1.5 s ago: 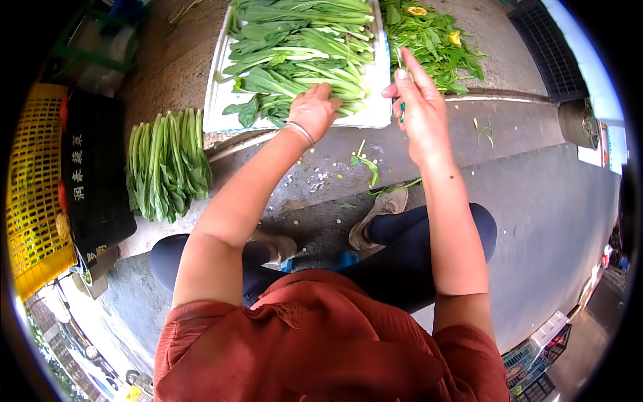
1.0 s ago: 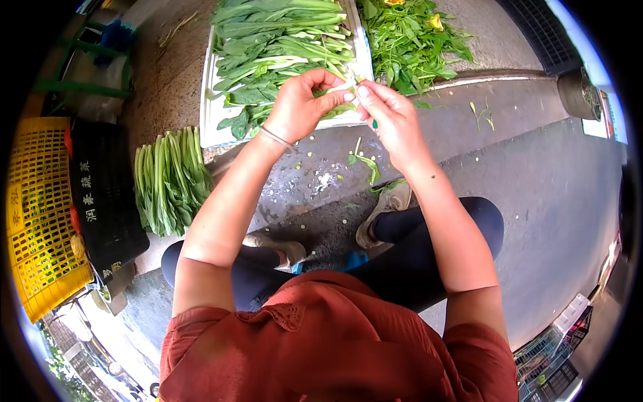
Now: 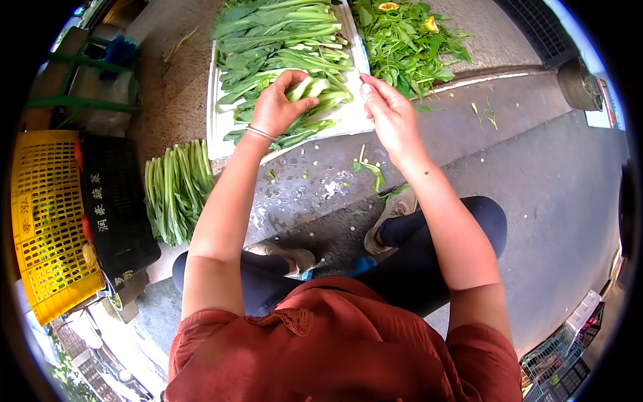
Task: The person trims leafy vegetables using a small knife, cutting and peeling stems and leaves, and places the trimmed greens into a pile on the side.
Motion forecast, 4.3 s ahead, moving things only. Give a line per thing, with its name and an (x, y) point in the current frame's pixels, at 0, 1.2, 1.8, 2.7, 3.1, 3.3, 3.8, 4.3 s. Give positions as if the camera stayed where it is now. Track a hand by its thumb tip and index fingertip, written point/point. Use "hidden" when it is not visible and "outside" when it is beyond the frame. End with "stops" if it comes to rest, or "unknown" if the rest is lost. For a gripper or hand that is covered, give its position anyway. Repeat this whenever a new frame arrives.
small knife with green handle: hidden (355, 82) (346, 106) (367, 73) (344, 65) (324, 59) (360, 73) (360, 78)
bunch of leafy green stalks: (283, 100) (287, 112) (288, 113) (262, 89) (271, 75) (269, 79) (214, 80) (248, 154)
left hand: (316, 101)/(307, 80) (315, 101)/(306, 80) (318, 102)/(311, 86) (284, 86)/(281, 68) (281, 68)/(270, 54) (282, 58)/(266, 40) (209, 32)/(206, 26) (217, 111)/(220, 113)
right hand: (364, 86)/(359, 79) (329, 83)/(331, 85) (328, 77)/(317, 82) (369, 62)/(364, 63) (344, 65)/(338, 60) (323, 60)/(321, 49) (356, 48)/(351, 45) (351, 53)/(355, 51)

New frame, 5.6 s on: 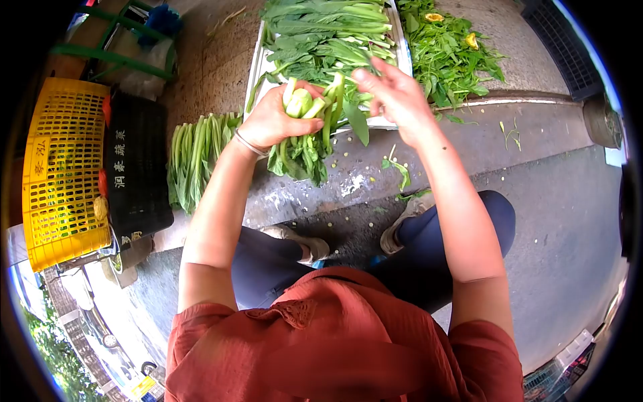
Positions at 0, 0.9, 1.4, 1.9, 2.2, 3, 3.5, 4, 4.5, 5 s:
small knife with green handle: (375, 73) (342, 100) (344, 91) (336, 87) (335, 86) (409, 54) (435, 58) (426, 59) (408, 67) (394, 73)
bunch of leafy green stalks: (301, 133) (327, 184) (308, 161) (179, 156) (183, 163) hidden hidden hidden hidden hidden
long green leaf: hidden hidden hidden hidden hidden (326, 210) (373, 229) stops
broad green leaf with stem: hidden hidden hidden (353, 118) (353, 118) (353, 118) (332, 117) (384, 197) stops
left hand: (321, 125)/(320, 101) (348, 148)/(353, 107) (342, 159)/(305, 111) (190, 149)/(168, 123) (203, 144)/(181, 140) (289, 179)/(288, 169) (333, 122)/(328, 114) (360, 107)/(361, 97) (357, 87)/(360, 81) (347, 76)/(357, 75)
right hand: (368, 72)/(370, 71) (320, 121)/(321, 111) (317, 102)/(323, 94) (320, 92)/(333, 80) (316, 93)/(330, 78) (396, 39)/(394, 41) (422, 44)/(416, 42) (413, 52)/(407, 52) (372, 81)/(366, 72) (387, 75)/(383, 67)

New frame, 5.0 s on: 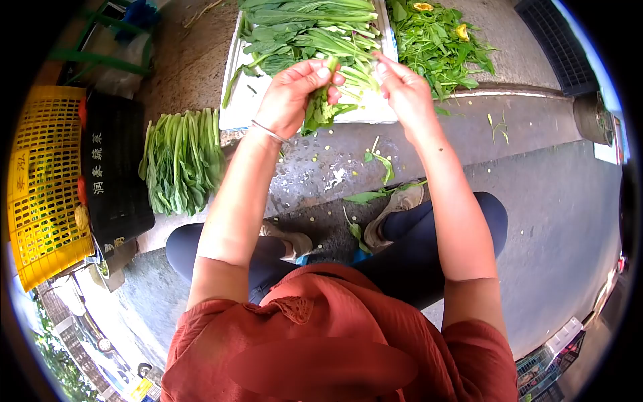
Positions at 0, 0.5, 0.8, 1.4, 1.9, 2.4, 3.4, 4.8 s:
small knife with green handle: (380, 66) (380, 69) (380, 71) (432, 57) (379, 65) (444, 60) hidden (357, 121)
pale green leafy stalk: (320, 100) (345, 121) (360, 133) (364, 160) stops
narrow green leaf with stem: hidden hidden hidden (418, 108) (415, 151) (415, 151) (415, 151) hidden
thin green stalk: hidden hidden hidden (340, 102) (349, 90) (452, 24) hidden hidden
dark green leafy sprig: hidden hidden hidden hidden hidden (301, 109) (334, 240) hidden
left hand: (328, 70)/(339, 69) (344, 76)/(357, 82) (344, 83)/(353, 89) (339, 101)/(340, 93) (350, 97)/(339, 88) (344, 107)/(340, 99) (298, 144)/(285, 143) (335, 227)/(328, 225)
right hand: (372, 68)/(368, 59) (361, 71)/(360, 75) (368, 76)/(366, 80) (413, 50)/(419, 43) (360, 70)/(362, 68) (430, 44)/(425, 44) (384, 71)/(378, 76) (334, 122)/(342, 109)

